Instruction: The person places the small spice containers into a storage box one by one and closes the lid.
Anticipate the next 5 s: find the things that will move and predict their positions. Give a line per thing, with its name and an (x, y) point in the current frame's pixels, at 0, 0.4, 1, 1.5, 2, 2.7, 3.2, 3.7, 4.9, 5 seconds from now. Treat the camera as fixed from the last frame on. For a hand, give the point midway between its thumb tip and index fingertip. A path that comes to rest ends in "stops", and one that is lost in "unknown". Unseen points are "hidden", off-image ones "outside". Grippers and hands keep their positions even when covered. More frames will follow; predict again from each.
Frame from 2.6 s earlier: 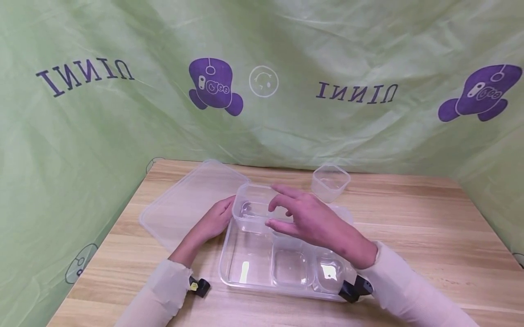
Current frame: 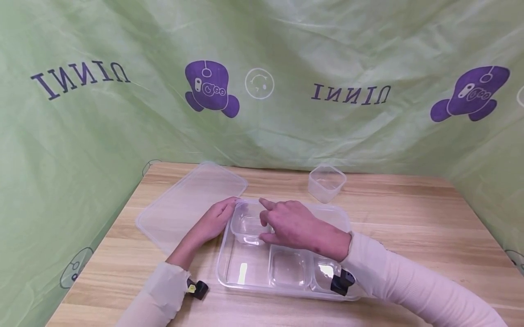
right hand: (263, 234) (265, 234) (264, 234) (262, 227) (272, 208) (300, 191) (313, 184) (323, 181) (336, 188) (337, 189)

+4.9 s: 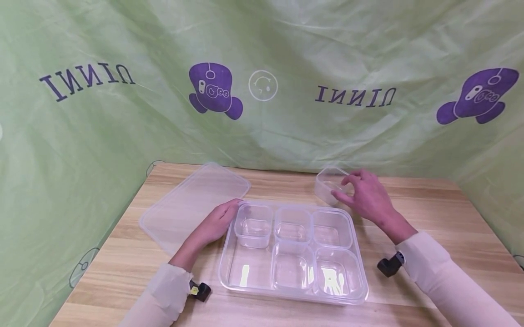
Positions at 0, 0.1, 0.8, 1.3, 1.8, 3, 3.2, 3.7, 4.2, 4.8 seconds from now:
small clear square container: (333, 186) (333, 186) (335, 186) (335, 186) (335, 185) (327, 180) (322, 179) (310, 180) (300, 187) (284, 202)
right hand: (339, 191) (341, 191) (342, 192) (342, 192) (343, 190) (338, 188) (335, 189) (324, 195) (315, 205) (301, 220)

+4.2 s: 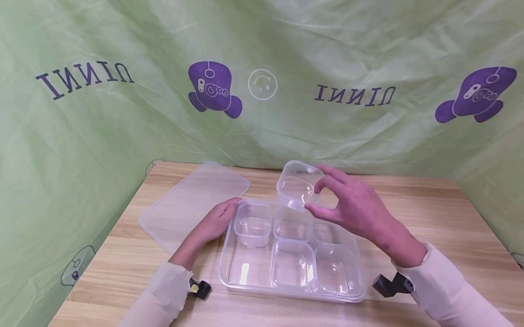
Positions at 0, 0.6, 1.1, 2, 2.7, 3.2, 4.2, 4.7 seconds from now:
small clear square container: (300, 185) (284, 200) (270, 218) (252, 247) (251, 259) stops
right hand: (315, 203) (301, 218) (288, 236) (272, 268) (266, 278) (265, 280) (267, 277) (265, 275)

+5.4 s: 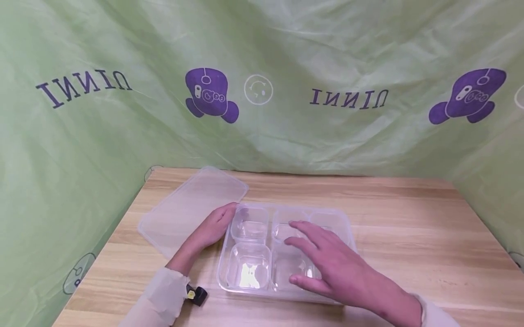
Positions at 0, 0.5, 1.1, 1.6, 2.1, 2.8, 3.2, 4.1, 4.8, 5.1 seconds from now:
left hand: (240, 209) (228, 206) (191, 206) (173, 207) (166, 206) (151, 208) (148, 214) (146, 201) (145, 186) (144, 185)
right hand: (288, 262) (324, 245) (343, 245) (345, 250) (351, 259) (352, 262) stops

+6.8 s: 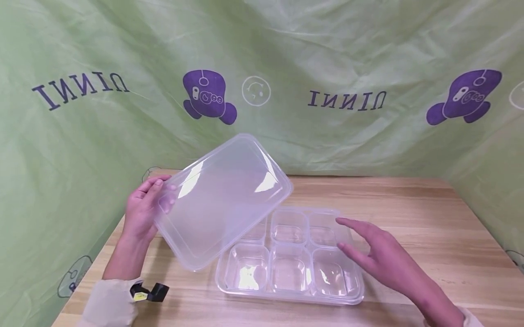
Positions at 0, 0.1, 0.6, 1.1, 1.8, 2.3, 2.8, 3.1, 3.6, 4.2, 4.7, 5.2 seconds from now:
translucent rectangular box lid: (221, 200) (227, 201) (242, 203) (252, 204) (258, 215) (265, 213) (275, 210) (280, 208) (285, 205) (281, 200) (277, 199) (276, 196)
left hand: (164, 179) (168, 179) (182, 178) (196, 179) (202, 183) (205, 187) (209, 195) (207, 196) (210, 200) (206, 195) (203, 184) (200, 180)
right hand: (338, 234) (335, 229) (323, 207) (323, 212) (326, 213) (336, 206) (346, 200) (352, 199) (355, 197) (352, 201) (348, 212) (349, 217)

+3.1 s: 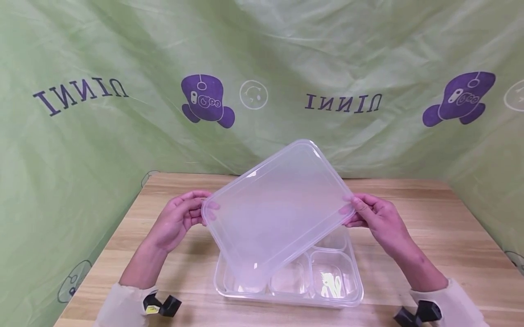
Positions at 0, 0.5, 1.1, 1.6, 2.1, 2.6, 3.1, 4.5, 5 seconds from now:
translucent rectangular box lid: (278, 211) (283, 207) (278, 203) (274, 202) (274, 198) (278, 193) (280, 194) (289, 209) (289, 218)
left hand: (205, 199) (209, 203) (205, 198) (201, 187) (198, 183) (196, 183) (197, 183) (215, 195) (217, 201)
right hand: (349, 201) (352, 198) (350, 203) (346, 213) (347, 218) (349, 215) (350, 213) (354, 199) (354, 202)

